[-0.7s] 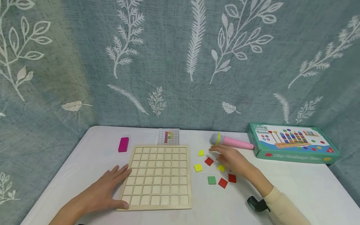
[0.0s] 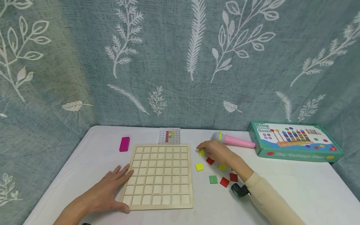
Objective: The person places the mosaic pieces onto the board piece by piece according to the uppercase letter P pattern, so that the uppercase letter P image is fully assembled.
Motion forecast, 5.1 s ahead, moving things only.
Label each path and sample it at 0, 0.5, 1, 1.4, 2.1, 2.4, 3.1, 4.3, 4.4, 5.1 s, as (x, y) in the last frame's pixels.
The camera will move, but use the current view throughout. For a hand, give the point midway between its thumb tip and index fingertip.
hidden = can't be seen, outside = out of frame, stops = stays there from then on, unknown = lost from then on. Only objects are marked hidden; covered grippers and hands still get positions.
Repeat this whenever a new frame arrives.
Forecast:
yellow trapezoid tile: (202, 153) (204, 152) (200, 150) (191, 149) (176, 151) (172, 154) (169, 154) stops
right hand: (193, 150) (193, 149) (190, 148) (183, 147) (168, 146) (164, 148) (161, 148) (183, 147) (186, 149) (213, 153)

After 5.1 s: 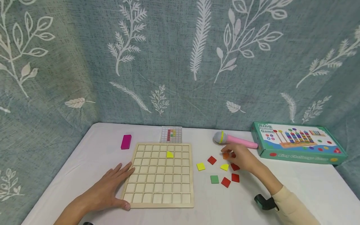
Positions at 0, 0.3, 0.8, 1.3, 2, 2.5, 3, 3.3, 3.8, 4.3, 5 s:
orange square tile: (226, 156) (226, 156) (226, 156) (215, 152) (185, 150) (170, 152) (162, 154) stops
right hand: (215, 154) (216, 154) (214, 152) (204, 149) (175, 148) (160, 148) (153, 150) (154, 150) (155, 150) (170, 145) (198, 155)

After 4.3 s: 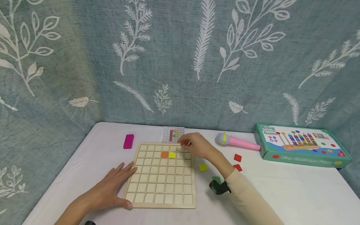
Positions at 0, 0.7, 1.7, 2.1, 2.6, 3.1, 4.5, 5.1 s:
red square tile: (214, 161) (214, 161) (214, 162) (209, 160) (189, 157) (169, 155) (157, 154) (157, 153)
right hand: (173, 145) (200, 156) (204, 159) (200, 155) (180, 152) (161, 151) (149, 148) (166, 147)

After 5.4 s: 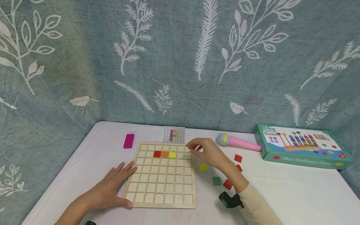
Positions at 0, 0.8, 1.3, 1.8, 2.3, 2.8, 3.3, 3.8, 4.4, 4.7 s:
red square tile: (238, 158) (238, 158) (238, 157) (238, 158) (226, 155) (206, 154) (184, 156) (168, 158) (156, 160) (156, 160)
right hand: (181, 148) (221, 152) (228, 154) (228, 152) (216, 150) (197, 149) (176, 151) (161, 152) (149, 154) (149, 155)

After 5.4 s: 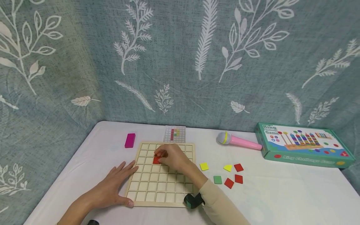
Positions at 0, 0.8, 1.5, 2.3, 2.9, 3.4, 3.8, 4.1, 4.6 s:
red square tile: (238, 167) (238, 167) (238, 167) (240, 166) (224, 161) (197, 162) (176, 167) (167, 168) (156, 168)
right hand: (151, 156) (188, 154) (223, 162) (228, 162) (214, 156) (188, 157) (167, 162) (159, 163) (147, 163)

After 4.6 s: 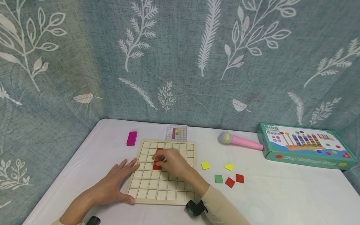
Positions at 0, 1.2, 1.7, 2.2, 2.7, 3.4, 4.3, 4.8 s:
red square tile: (240, 178) (240, 178) (240, 178) (240, 177) (241, 176) (235, 171) (194, 166) (174, 166)
right hand: (149, 161) (160, 157) (186, 160) (211, 165) (227, 172) (222, 165) (185, 161) (164, 161)

